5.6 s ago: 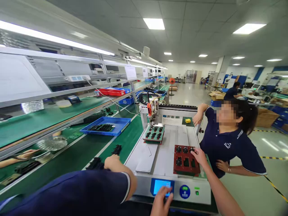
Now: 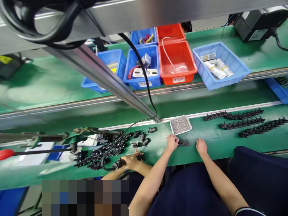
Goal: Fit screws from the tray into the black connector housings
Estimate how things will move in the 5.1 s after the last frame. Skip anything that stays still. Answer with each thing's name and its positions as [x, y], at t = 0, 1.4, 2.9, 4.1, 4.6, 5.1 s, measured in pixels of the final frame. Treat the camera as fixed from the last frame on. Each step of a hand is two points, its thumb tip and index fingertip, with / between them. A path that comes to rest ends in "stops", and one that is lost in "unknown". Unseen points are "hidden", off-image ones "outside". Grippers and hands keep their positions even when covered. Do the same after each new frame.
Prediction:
black connector housing: [180, 143] [176, 144] stops
left hand: [178, 140]/[179, 141] [177, 129]/[178, 130] [176, 148]/[175, 144] [179, 147]/[179, 144] stops
right hand: [198, 141]/[198, 141] [198, 141]/[197, 141] [183, 141]/[182, 140] [183, 139]/[181, 139] [181, 141]/[181, 141] [182, 142]/[181, 139]

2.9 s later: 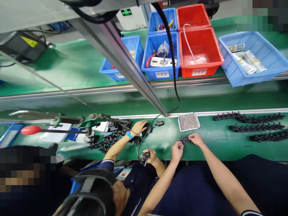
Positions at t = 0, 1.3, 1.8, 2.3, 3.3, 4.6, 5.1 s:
black connector housing: [181, 140] [181, 139] [180, 139] [180, 139] [175, 129] [179, 140] [179, 141]
black connector housing: [185, 140] [185, 140] [185, 140] [185, 140] [178, 141] [173, 152] [175, 153]
black connector housing: [189, 140] [190, 140] [190, 141] [190, 139] hidden [183, 138] [184, 141]
left hand: [182, 144]/[181, 140] [185, 143]/[185, 141] [186, 144]/[184, 141] [185, 144]/[184, 143] [179, 143]/[178, 136] [174, 154]/[172, 147] [177, 156]/[173, 148]
right hand: [189, 138]/[188, 137] [189, 136]/[187, 136] [188, 138]/[187, 138] [188, 139]/[187, 136] [185, 137]/[184, 137] [182, 142]/[182, 144] [181, 143]/[182, 141]

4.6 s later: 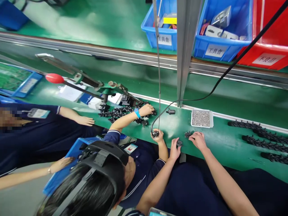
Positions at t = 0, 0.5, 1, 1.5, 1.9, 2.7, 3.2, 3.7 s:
black connector housing: [188, 134] [187, 135] [176, 129] stops
black connector housing: [179, 143] [180, 145] [178, 144] [184, 141] [183, 140] [188, 139] stops
black connector housing: [192, 134] [192, 137] [200, 140] stops
left hand: [179, 146]/[179, 138] [182, 149]/[180, 140] [180, 146]/[178, 140] [180, 139]/[184, 141] [180, 139]/[184, 141] [186, 142]/[188, 136] [192, 141]/[190, 134] [185, 140]/[188, 139]
right hand: [190, 137]/[189, 139] [189, 138]/[190, 136] [180, 132]/[181, 124] [202, 123]/[203, 121] [200, 124]/[200, 122] [200, 121]/[199, 123] [194, 136]/[193, 137] [194, 141]/[193, 142]

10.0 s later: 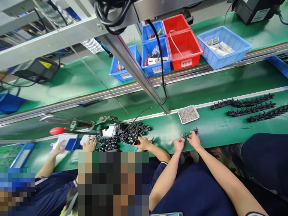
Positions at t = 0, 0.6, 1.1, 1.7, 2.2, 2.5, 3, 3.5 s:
black connector housing: [185, 137] [180, 138] [169, 134] stops
left hand: [185, 140]/[185, 140] [180, 138]/[178, 138] [170, 131]/[169, 130] [179, 124]/[181, 124] [192, 130]/[193, 128] [192, 130]/[193, 128] [193, 129]/[195, 127] [195, 131]/[195, 129]
right hand: [189, 139]/[190, 133] [182, 139]/[182, 137] [181, 124]/[180, 124] [192, 117]/[192, 118] [199, 136]/[198, 135] [198, 134]/[197, 136] [203, 131]/[201, 131] [199, 130]/[200, 127]

